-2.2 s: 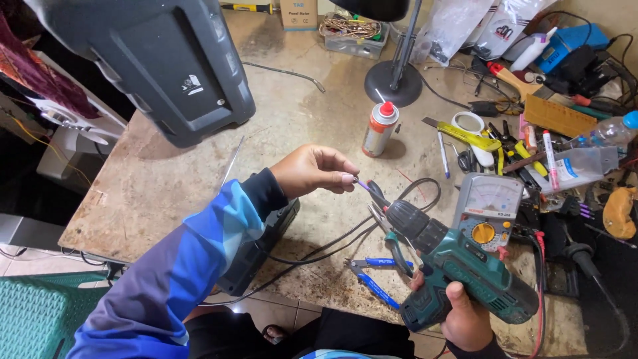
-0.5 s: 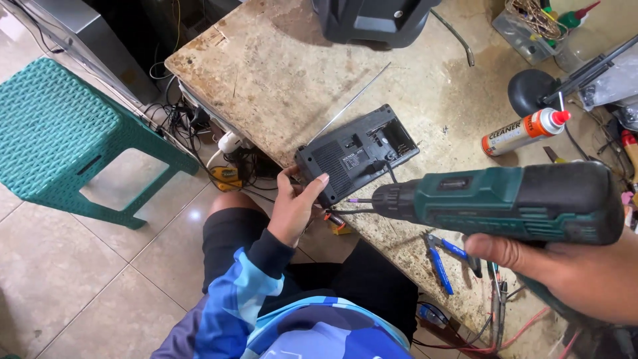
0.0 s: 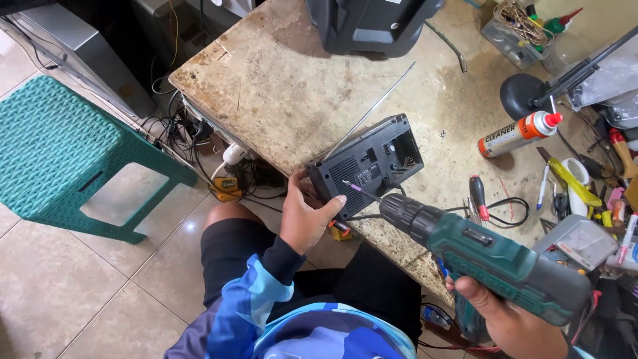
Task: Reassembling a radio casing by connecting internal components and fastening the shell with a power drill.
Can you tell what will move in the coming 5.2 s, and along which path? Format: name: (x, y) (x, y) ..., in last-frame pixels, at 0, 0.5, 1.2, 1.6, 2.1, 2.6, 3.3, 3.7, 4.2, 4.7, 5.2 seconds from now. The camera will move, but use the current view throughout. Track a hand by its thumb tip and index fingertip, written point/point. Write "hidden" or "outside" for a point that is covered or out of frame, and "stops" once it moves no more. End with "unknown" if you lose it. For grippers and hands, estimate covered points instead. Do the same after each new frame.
green cordless drill: (483, 254) (461, 250) (473, 263) (490, 256) (506, 262) (513, 277) (526, 284) (509, 269) (483, 248) (509, 185) (461, 185)
left hand: (342, 197)/(312, 171) (347, 206)/(309, 168) (354, 209)/(317, 171) (354, 189)/(322, 178) (363, 180)/(353, 167) (378, 198)/(381, 190) (409, 194)/(418, 152) (487, 250)/(489, 197) (461, 213)/(440, 192) (326, 195)/(314, 193) (335, 190)/(322, 190)
right hand: (463, 284)/(464, 255) (443, 289)/(439, 260) (459, 305)/(447, 281) (465, 293)/(473, 253) (481, 295)/(469, 284) (494, 308)/(484, 285) (514, 312)/(476, 270) (490, 286)/(482, 244) (449, 269)/(457, 242) (490, 212)/(491, 227) (431, 215)/(427, 190)

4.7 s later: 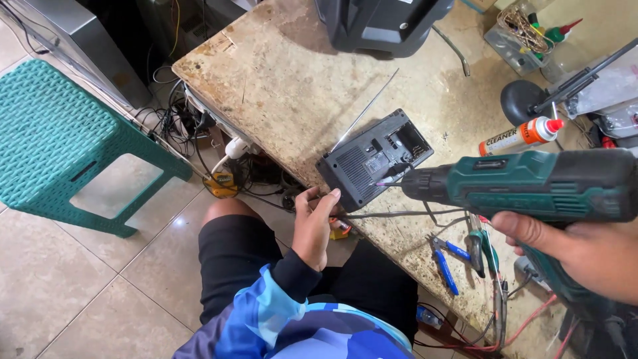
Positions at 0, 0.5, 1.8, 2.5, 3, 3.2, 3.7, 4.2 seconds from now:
green cordless drill: (518, 186) (475, 184) (434, 167) (433, 169) (601, 161) (610, 192) (539, 178) (545, 181)
black portable radio with antenna: (375, 160) (372, 159) (372, 158) (372, 157) (375, 161) (378, 160) (389, 158) (395, 143)
left hand: (334, 191)/(320, 190) (343, 187)/(327, 187) (350, 188)/(333, 188) (351, 186)/(333, 188) (347, 184)/(329, 183) (343, 174)/(318, 168) (364, 164)/(324, 154) (361, 175)/(340, 138)
right hand: (499, 212)/(498, 227) (446, 213)/(438, 189) (406, 203)/(392, 188) (406, 203)/(396, 194) (561, 197)/(547, 200) (582, 199)/(567, 198) (521, 172)/(511, 182) (524, 174)/(511, 186)

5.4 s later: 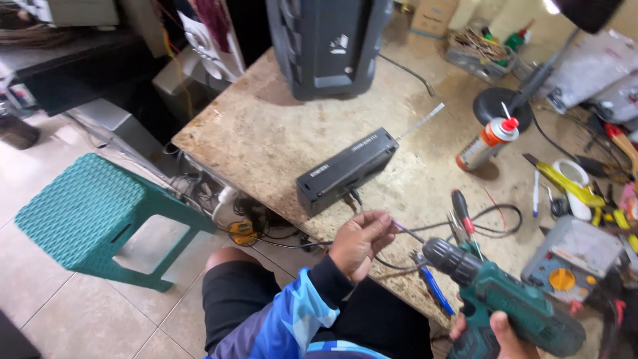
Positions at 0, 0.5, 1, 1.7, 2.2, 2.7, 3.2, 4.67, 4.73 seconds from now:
green cordless drill: (503, 299) (441, 302) (397, 305) (383, 289) (379, 282) (367, 273) (368, 271) (493, 213) (500, 220)
black portable radio with antenna: (347, 172) (347, 172) (347, 172) (347, 167) (347, 165) (348, 168) (347, 166) (327, 162) (327, 162)
left hand: (387, 218)/(385, 216) (358, 220)/(349, 217) (338, 234)/(335, 225) (314, 207)/(292, 167) (314, 205)/(294, 166) (313, 205)/(298, 168) (315, 205)/(297, 168) (351, 220)/(365, 208) (377, 213)/(384, 206)

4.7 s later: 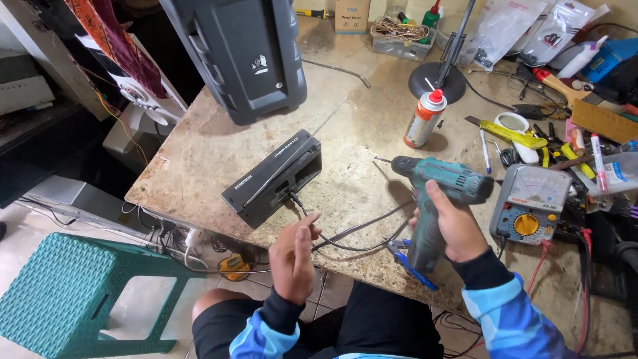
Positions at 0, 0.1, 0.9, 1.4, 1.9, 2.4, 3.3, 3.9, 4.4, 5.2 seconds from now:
green cordless drill: (439, 184) (447, 189) (470, 225) (484, 247) (463, 252) (444, 251) (395, 226) (390, 218) (382, 213) (375, 202)
left hand: (303, 231)/(317, 214) (329, 216)/(336, 207) (364, 153)/(363, 154) (383, 161)/(387, 168) (370, 180)/(373, 189) (347, 185)/(351, 193) (285, 164)/(283, 127) (312, 158)/(308, 136) (312, 155)/(307, 133) (311, 155)/(306, 132)

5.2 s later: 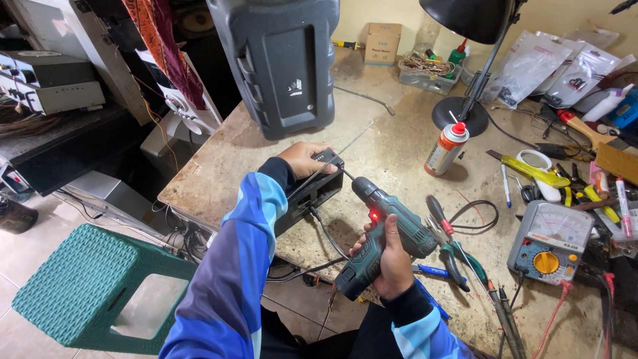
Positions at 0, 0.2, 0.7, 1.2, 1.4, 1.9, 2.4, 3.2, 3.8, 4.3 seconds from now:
green cordless drill: (394, 219) (394, 220) (391, 219) (448, 231) (453, 220) (447, 216) (462, 255) (449, 261) (425, 240) (393, 210)
left hand: (336, 170)/(333, 149) (336, 170)/(332, 149) (336, 169)/(333, 148) (340, 163)/(331, 143) (329, 139)/(318, 125) (374, 202)/(373, 196) (384, 192)/(387, 196) (374, 192)/(378, 193) (313, 194)/(303, 162) (297, 176)/(291, 154)
right hand: (395, 215)/(367, 230) (393, 215)/(367, 230) (394, 215)/(363, 228) (445, 227)/(413, 235) (449, 214)/(420, 224) (442, 207)/(416, 219) (462, 255)/(424, 258) (445, 264)/(414, 263) (417, 241)/(401, 248) (374, 215)/(373, 229)

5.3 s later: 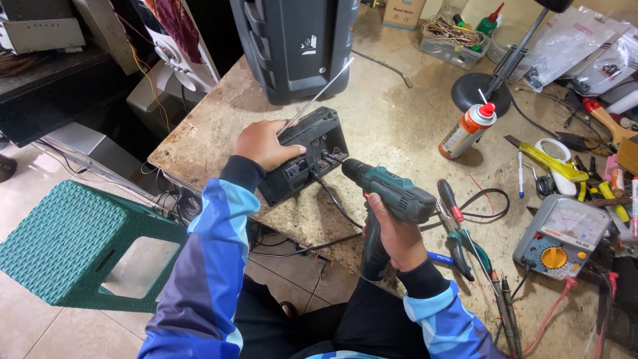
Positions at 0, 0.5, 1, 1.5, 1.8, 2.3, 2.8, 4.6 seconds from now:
green cordless drill: (392, 191) (391, 190) (393, 193) (421, 193) (424, 184) (433, 171) (442, 174) (400, 136)
black portable radio with antenna: (301, 157) (302, 155) (302, 156) (309, 159) (318, 153) (319, 143) (322, 135) (321, 127)
orange and white cleaner spray can: (466, 132) (466, 132) (466, 132) (466, 132) (466, 132) (466, 132) (466, 132) (461, 99)
left hand: (300, 149)/(295, 123) (301, 151)/(297, 125) (303, 150)/(298, 123) (314, 156)/(303, 129) (313, 152)/(308, 119) (315, 146)/(310, 115) (321, 140)/(313, 110) unknown
right hand: (372, 188)/(365, 201) (367, 188)/(363, 203) (371, 185)/(368, 199) (398, 207)/(397, 203) (408, 205)/(416, 208) (429, 196)/(430, 182) (440, 198)/(443, 174) (452, 104)/(473, 77)

